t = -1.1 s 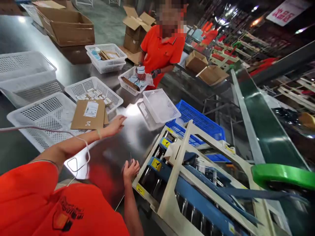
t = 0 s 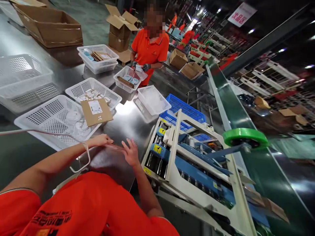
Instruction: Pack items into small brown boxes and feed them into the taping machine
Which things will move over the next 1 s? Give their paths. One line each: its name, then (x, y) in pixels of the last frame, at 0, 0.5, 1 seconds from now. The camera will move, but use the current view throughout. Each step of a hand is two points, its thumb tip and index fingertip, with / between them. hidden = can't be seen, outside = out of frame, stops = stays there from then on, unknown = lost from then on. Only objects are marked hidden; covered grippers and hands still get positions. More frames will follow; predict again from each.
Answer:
right hand: (123, 151)/(121, 145) (113, 158)/(111, 159) (119, 154)/(117, 152)

